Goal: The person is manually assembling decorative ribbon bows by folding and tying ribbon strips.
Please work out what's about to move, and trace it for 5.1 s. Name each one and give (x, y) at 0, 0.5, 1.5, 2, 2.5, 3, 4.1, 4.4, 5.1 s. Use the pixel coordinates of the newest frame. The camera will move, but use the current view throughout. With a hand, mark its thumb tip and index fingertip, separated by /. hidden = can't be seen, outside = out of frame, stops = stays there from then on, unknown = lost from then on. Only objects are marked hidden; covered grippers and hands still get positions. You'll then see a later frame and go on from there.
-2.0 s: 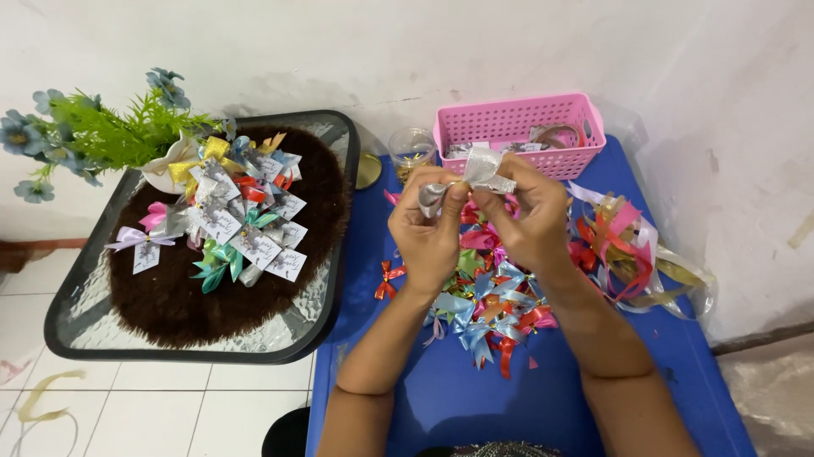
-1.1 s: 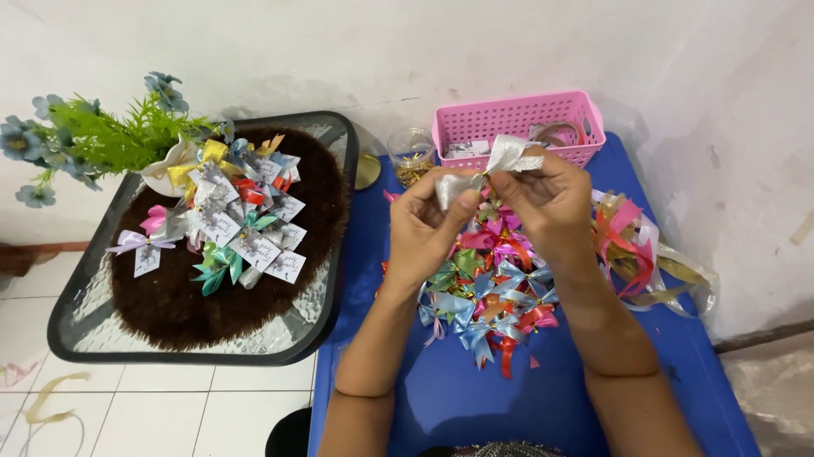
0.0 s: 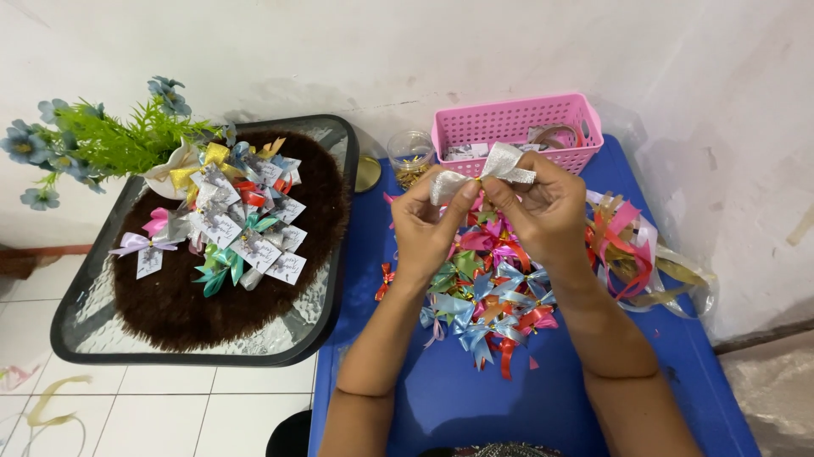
silver ribbon bow with gold twist tie: (478, 176) (466, 171) (470, 172) (466, 177) (499, 211) (525, 251) (505, 212) (497, 211) (500, 197)
left hand: (484, 185)/(479, 191) (464, 177)/(463, 189) (471, 176)/(467, 193) (466, 182)/(463, 181) (499, 211)/(508, 206) (518, 246)/(521, 245) (491, 206)/(510, 202) (511, 222)/(509, 207) (509, 211)/(500, 186)
right hand: (488, 181)/(495, 178) (474, 194)/(506, 152) (484, 192)/(472, 197) (486, 193)/(472, 202) (512, 195)/(519, 197) (520, 228)/(523, 223) (522, 202)/(528, 190) (519, 184)/(520, 208) (505, 191)/(519, 191)

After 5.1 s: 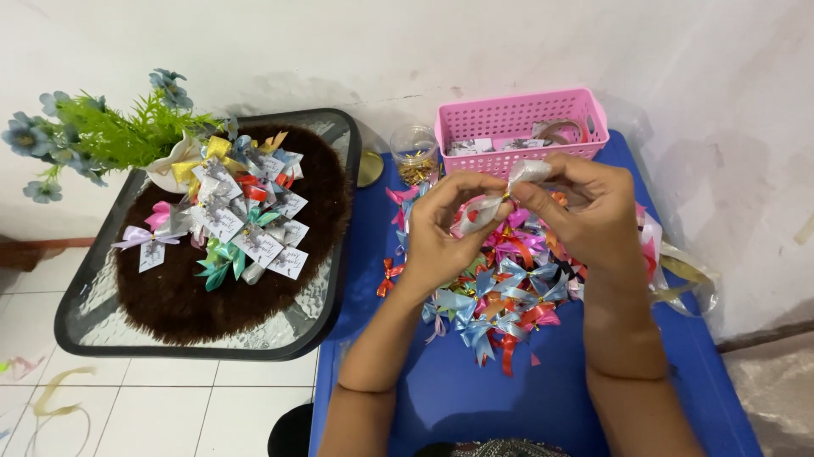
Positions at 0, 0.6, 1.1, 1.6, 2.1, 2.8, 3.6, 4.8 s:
silver ribbon bow with gold twist tie: (505, 193) (496, 200) (493, 198) (485, 188) (470, 181) (471, 182) (482, 171) (487, 164)
left hand: (514, 208)/(505, 182) (506, 221)/(502, 220) (505, 219)/(501, 213) (487, 194)/(487, 193) (476, 176)/(475, 175) (481, 173)/(475, 174) (494, 177)/(488, 175) (493, 178)/(484, 164)
right hand: (510, 187)/(524, 186) (505, 196)/(509, 202) (499, 192)/(512, 201) (502, 194)/(509, 173) (484, 192)/(494, 190) (497, 190)/(499, 153) (498, 171)/(511, 167) (482, 156)/(496, 153)

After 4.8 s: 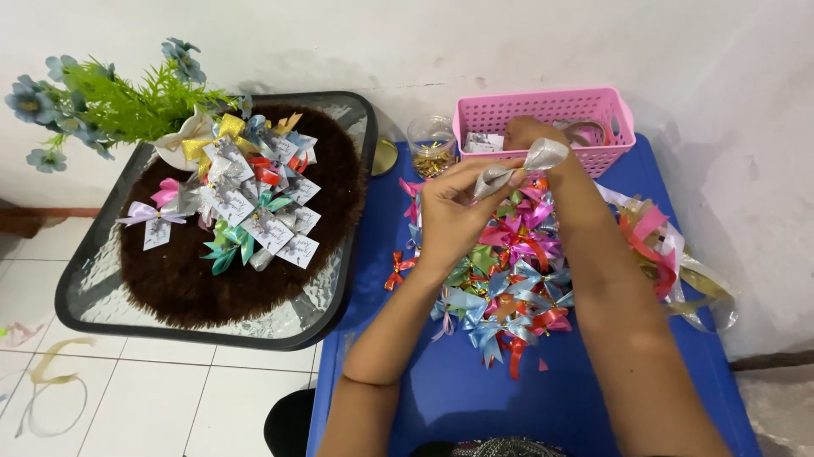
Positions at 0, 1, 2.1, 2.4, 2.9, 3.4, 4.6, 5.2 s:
silver ribbon bow with gold twist tie: (521, 168) (502, 150) (482, 155) (486, 155) (513, 164) (520, 164) (541, 195) (527, 196)
small printed paper tag: hidden (538, 109) (508, 191) (509, 191) (528, 180) (543, 181) hidden hidden
left hand: (527, 183)/(519, 168) (501, 160)/(497, 158) (474, 166)/(476, 158) (475, 164)/(480, 164) (511, 185)/(512, 178) (516, 197)/(518, 180) (529, 202)/(542, 201) (521, 196)/(536, 196)
right hand: (501, 153)/(515, 151) (550, 112)/(552, 101) (518, 194)/(528, 182) (519, 194)/(528, 185) (535, 181)/(554, 180) (534, 175)/(564, 161) (554, 191)/(560, 170) (547, 177)/(551, 176)

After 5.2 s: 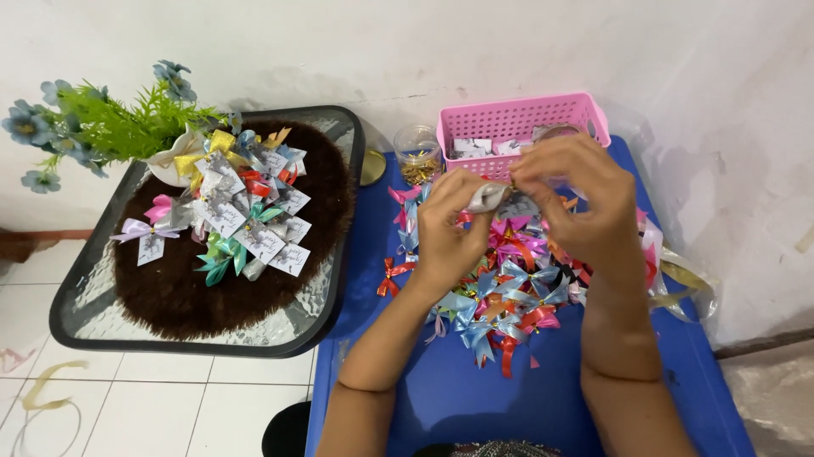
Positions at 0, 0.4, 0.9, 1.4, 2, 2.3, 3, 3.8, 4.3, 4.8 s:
silver ribbon bow with gold twist tie: (499, 194) (496, 192) (499, 187) (507, 188) (495, 177) (491, 175) (480, 173) (488, 174) (464, 157) (424, 164)
small printed paper tag: hidden hidden (521, 183) (513, 205) (512, 210) (501, 202) (494, 202) (502, 206) (488, 181) (444, 182)
left hand: (494, 195)/(507, 194) (488, 190)/(501, 181) (491, 188)/(495, 181) (516, 195)/(510, 175) (498, 184)/(496, 173) (495, 180)/(489, 171) (489, 170)/(485, 171) (491, 187)/(487, 170) (471, 166)/(462, 155) (387, 133)/(394, 133)
right hand: (514, 175)/(518, 174) (514, 169)/(510, 176) (512, 178)/(507, 169) (509, 176)/(523, 164) (511, 176)/(523, 141) (504, 181)/(514, 175) (515, 164)/(506, 161) (508, 196)/(513, 133) (506, 186)/(513, 120) (467, 193)/(471, 182)

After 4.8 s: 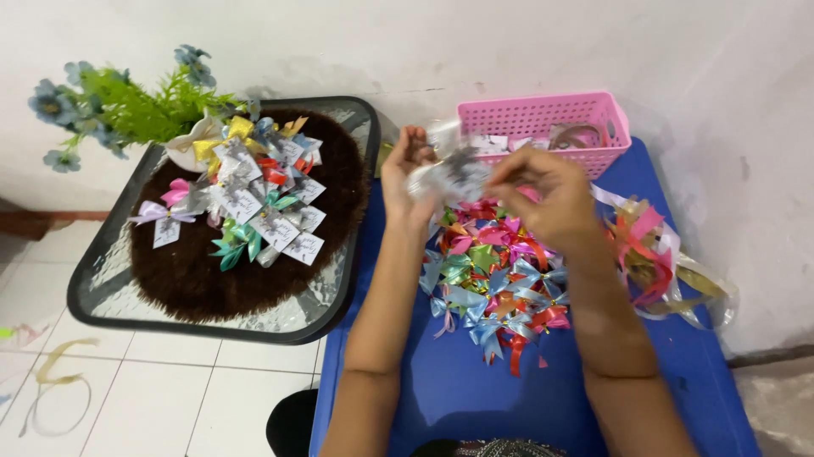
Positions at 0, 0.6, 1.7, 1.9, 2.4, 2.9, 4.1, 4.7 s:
silver ribbon bow with gold twist tie: (445, 160) (298, 122) stops
small printed paper tag: (466, 179) (315, 127) stops
sheer gold ribbon strip: hidden hidden hidden hidden (634, 221) (636, 226) (651, 192) (599, 198)
left hand: (407, 127)/(413, 127) (380, 137)/(386, 137) (413, 130)/(420, 131) (420, 131)/(429, 134) (414, 132)/(420, 139) (415, 135)/(422, 140) (422, 136)/(427, 142) (561, 211)/(580, 182)
right hand: (487, 191)/(491, 180) (319, 118)/(320, 108) (589, 143)/(591, 138) (539, 136)/(536, 131) (664, 206)/(682, 186) (641, 233)/(643, 220) (691, 164)/(690, 163) (625, 162)/(633, 157)

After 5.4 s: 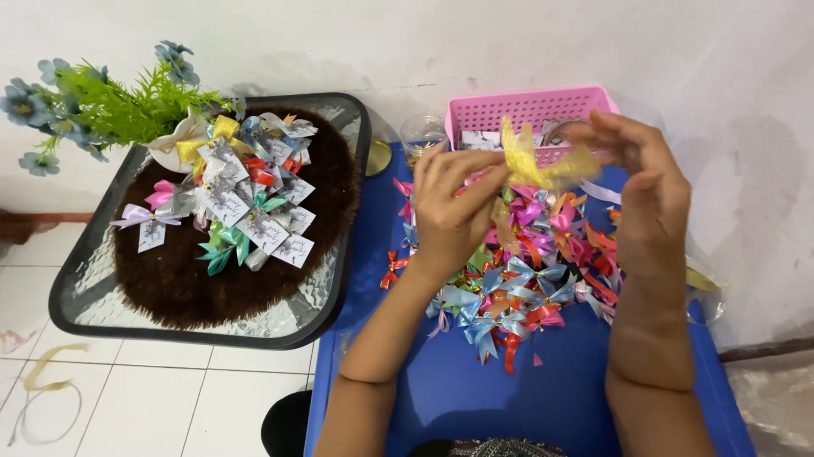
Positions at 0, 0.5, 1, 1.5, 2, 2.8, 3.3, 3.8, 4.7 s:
sheer gold ribbon strip: (537, 165) (525, 194) (500, 184) (545, 197) (532, 169) (541, 173) (512, 162) (523, 170) (530, 172)
left hand: (502, 177)/(509, 171) (506, 180)/(518, 180) (461, 162)/(467, 158) (528, 182)/(530, 169) (518, 178)/(527, 172) (537, 201)/(532, 187) (510, 181)/(510, 172) (519, 187)/(519, 173) (510, 183)/(499, 181)
right hand: (650, 174)/(594, 119) (533, 187)/(518, 196) (534, 199)/(537, 206) (558, 179)/(555, 149) (540, 176)/(552, 129) (536, 178)/(551, 168) (533, 186)/(535, 163) (533, 179)/(542, 166) (570, 173)/(569, 164)

